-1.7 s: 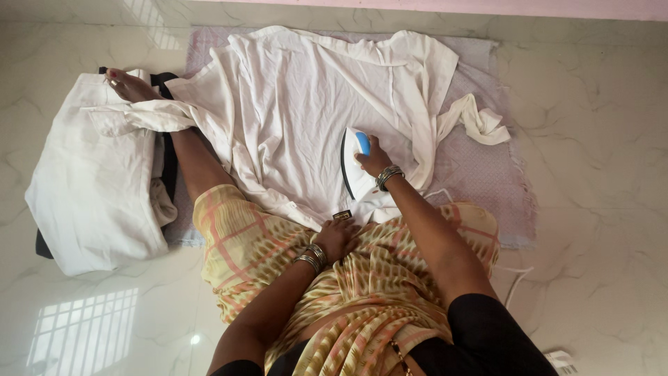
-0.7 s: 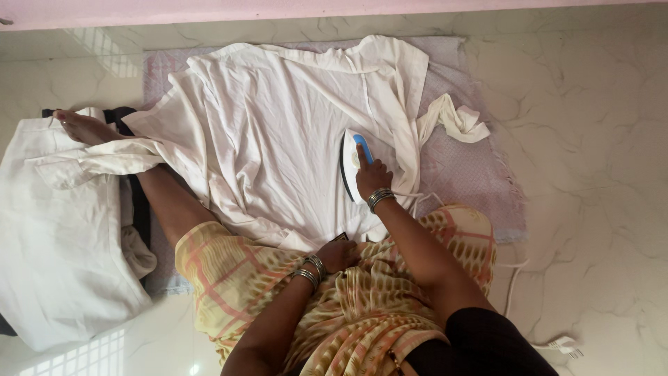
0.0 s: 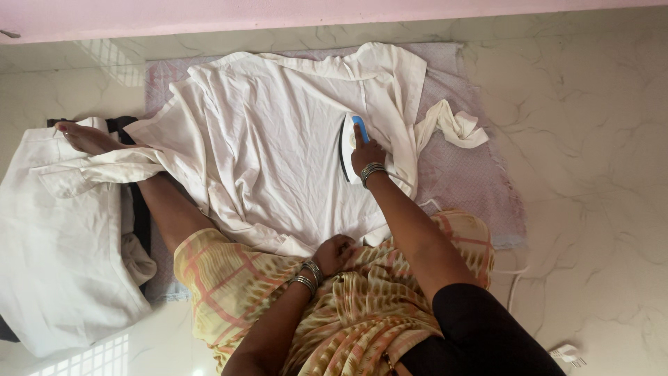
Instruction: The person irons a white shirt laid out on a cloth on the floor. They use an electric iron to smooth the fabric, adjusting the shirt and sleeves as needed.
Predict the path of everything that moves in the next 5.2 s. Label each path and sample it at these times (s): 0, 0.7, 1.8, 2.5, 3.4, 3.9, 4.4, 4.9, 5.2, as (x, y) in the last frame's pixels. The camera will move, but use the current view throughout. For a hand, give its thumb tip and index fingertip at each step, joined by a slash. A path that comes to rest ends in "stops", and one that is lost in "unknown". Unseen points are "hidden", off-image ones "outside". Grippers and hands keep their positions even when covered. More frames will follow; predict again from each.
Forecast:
white and blue electric iron: (354, 147) (337, 171) (337, 174) (337, 174) (337, 174) (337, 174) (343, 177) (372, 171) (360, 159)
left hand: (352, 248)/(350, 241) (316, 218)/(295, 178) (312, 221)/(290, 181) (317, 226)/(297, 185) (366, 247)/(371, 231) (368, 254)/(376, 244) (368, 254)/(368, 240) (365, 254)/(369, 251) (364, 254)/(368, 252)
right hand: (356, 153)/(358, 126) (336, 179)/(336, 151) (380, 56)/(384, 37) (414, 138)/(415, 126) (426, 169)/(431, 172) (414, 151)/(427, 136) (341, 180)/(338, 153) (371, 171)/(372, 144) (362, 160)/(360, 132)

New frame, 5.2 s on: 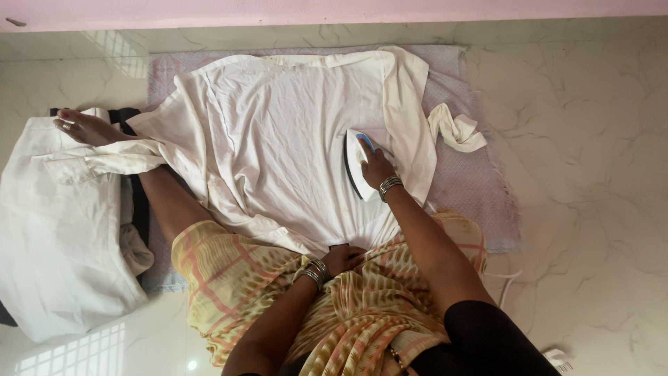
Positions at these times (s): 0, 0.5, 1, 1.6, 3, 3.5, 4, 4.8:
white and blue electric iron: (362, 163) (363, 135) (362, 111) (357, 84) (345, 78) (305, 75) (284, 73) (252, 119)
left hand: (363, 257)/(366, 255) (349, 251)/(352, 241) (275, 213)/(271, 197) (284, 197)/(277, 175) (287, 198)/(278, 178) (283, 197)/(273, 177) (276, 196)/(260, 172) (247, 186)/(231, 169)
right hand: (363, 164)/(363, 136) (365, 132)/(370, 106) (362, 106)/(375, 78) (358, 76)/(363, 46) (345, 69)/(352, 39) (305, 67)/(302, 36) (283, 65)/(279, 34) (254, 113)/(235, 83)

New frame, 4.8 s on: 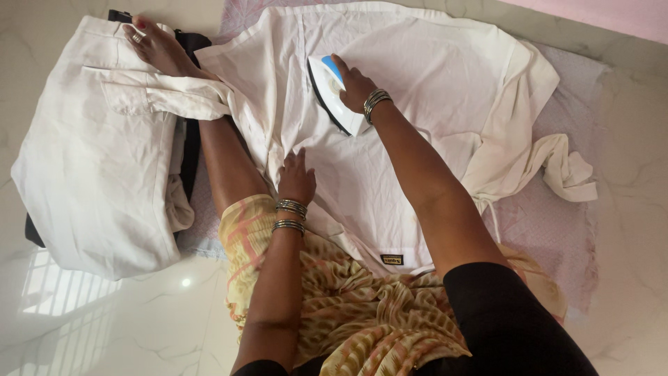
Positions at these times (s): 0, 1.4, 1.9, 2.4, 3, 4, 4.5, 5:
white and blue electric iron: (335, 95) (340, 201) (373, 225) (395, 180) (413, 132) (438, 210) (427, 230) (418, 185)
white long-sleeved shirt: (371, 123) (372, 117) (376, 121) (376, 126) (376, 126) (376, 126) (385, 134) (389, 133)
left hand: (313, 171)/(301, 148) (299, 195)/(285, 165) (299, 190)/(290, 167) (332, 194)/(330, 169) (342, 219)/(332, 174) (338, 203)/(346, 185) (401, 274)/(400, 258) (402, 279)/(391, 269)
right hand: (344, 93)/(336, 53) (353, 210)/(339, 177) (383, 230)/(380, 198) (404, 183)/(411, 151) (422, 133)/(436, 99) (444, 214)/(466, 187) (432, 235)/(447, 204) (425, 188)/(433, 157)

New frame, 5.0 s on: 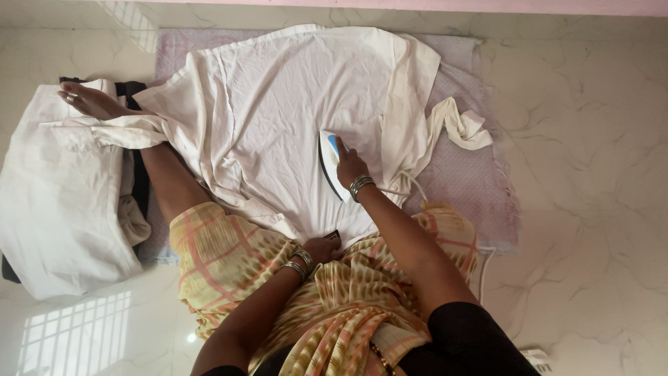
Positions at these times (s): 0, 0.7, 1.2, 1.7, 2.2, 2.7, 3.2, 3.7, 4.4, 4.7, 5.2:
white and blue electric iron: (335, 164) (376, 136) (395, 154) (401, 164) (347, 190) (327, 151) (289, 135) (266, 116) (293, 84) (325, 83) (367, 107)
white long-sleeved shirt: (305, 127) (305, 129) (306, 130) (304, 133) (298, 131) (298, 129) (295, 129) (293, 127) (290, 128) stops
left hand: (345, 254)/(337, 248) (346, 252)/(337, 248) (345, 257)/(350, 245) (345, 260)/(351, 248) (343, 260)/(354, 247) (341, 256)/(351, 248) (347, 258)/(354, 250) (352, 255)/(353, 254) (353, 253)/(348, 257) (350, 255)/(350, 254) (350, 256)/(352, 254)
right hand: (342, 165)/(340, 137) (382, 133)/(391, 104) (400, 153)/(409, 123) (404, 163)/(412, 132) (356, 191)/(345, 163) (334, 153)/(328, 122) (295, 136)/(286, 105) (271, 115)/(261, 85) (297, 80)/(297, 49) (329, 79)/(334, 48) (373, 104)/(384, 73)

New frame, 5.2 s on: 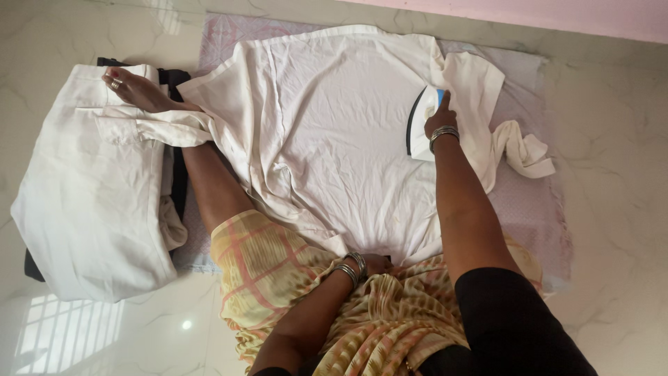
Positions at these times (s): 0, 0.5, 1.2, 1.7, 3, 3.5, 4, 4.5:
white and blue electric iron: (426, 123) (433, 165) (405, 205) (369, 203) (366, 223) (396, 200) (395, 170) (392, 144)
white long-sleeved shirt: (336, 136) (338, 144) (347, 148) (350, 141) (358, 147) (358, 148) (351, 148) (342, 143)
left hand: (391, 277)/(391, 273) (394, 283)/(392, 276) (367, 250)/(358, 244) (348, 265)/(344, 247) (342, 257)/(331, 247) (342, 258)/(332, 245) (344, 258)/(334, 248) (344, 254)/(340, 244)
right hand: (433, 121)/(451, 90) (441, 165)/(461, 136) (414, 211)/(418, 176) (379, 207)/(371, 174) (380, 223)/(369, 196) (407, 203)/(409, 171) (405, 174)/(411, 140) (399, 147)/(408, 112)

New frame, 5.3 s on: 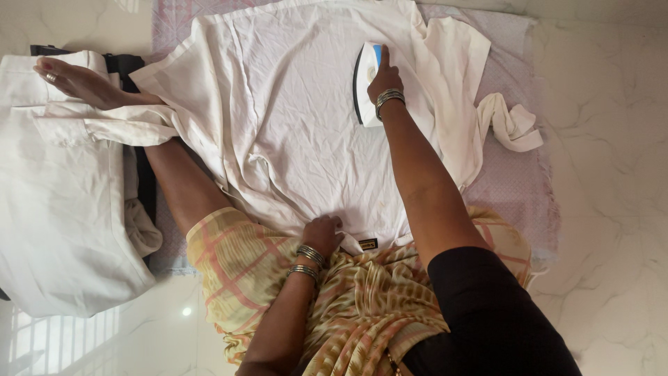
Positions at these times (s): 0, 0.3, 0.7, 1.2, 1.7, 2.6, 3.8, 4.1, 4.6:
white and blue electric iron: (371, 85) (378, 99) (396, 135) (401, 174) (375, 204) (302, 176) (292, 84) (308, 70) (376, 71)
left hand: (343, 235)/(338, 226) (344, 238)/(339, 226) (344, 241)/(340, 226) (342, 239)/(342, 226) (346, 240)/(336, 228) (303, 201)/(296, 192) (322, 199)/(312, 188) stops
right hand: (376, 87)/(387, 45) (384, 103)/(396, 61) (402, 138)/(417, 99) (410, 180)/(426, 144) (379, 208)/(392, 172) (315, 178)/(304, 144) (302, 82)/(291, 41) (318, 68)/(312, 25) (382, 71)/(393, 28)

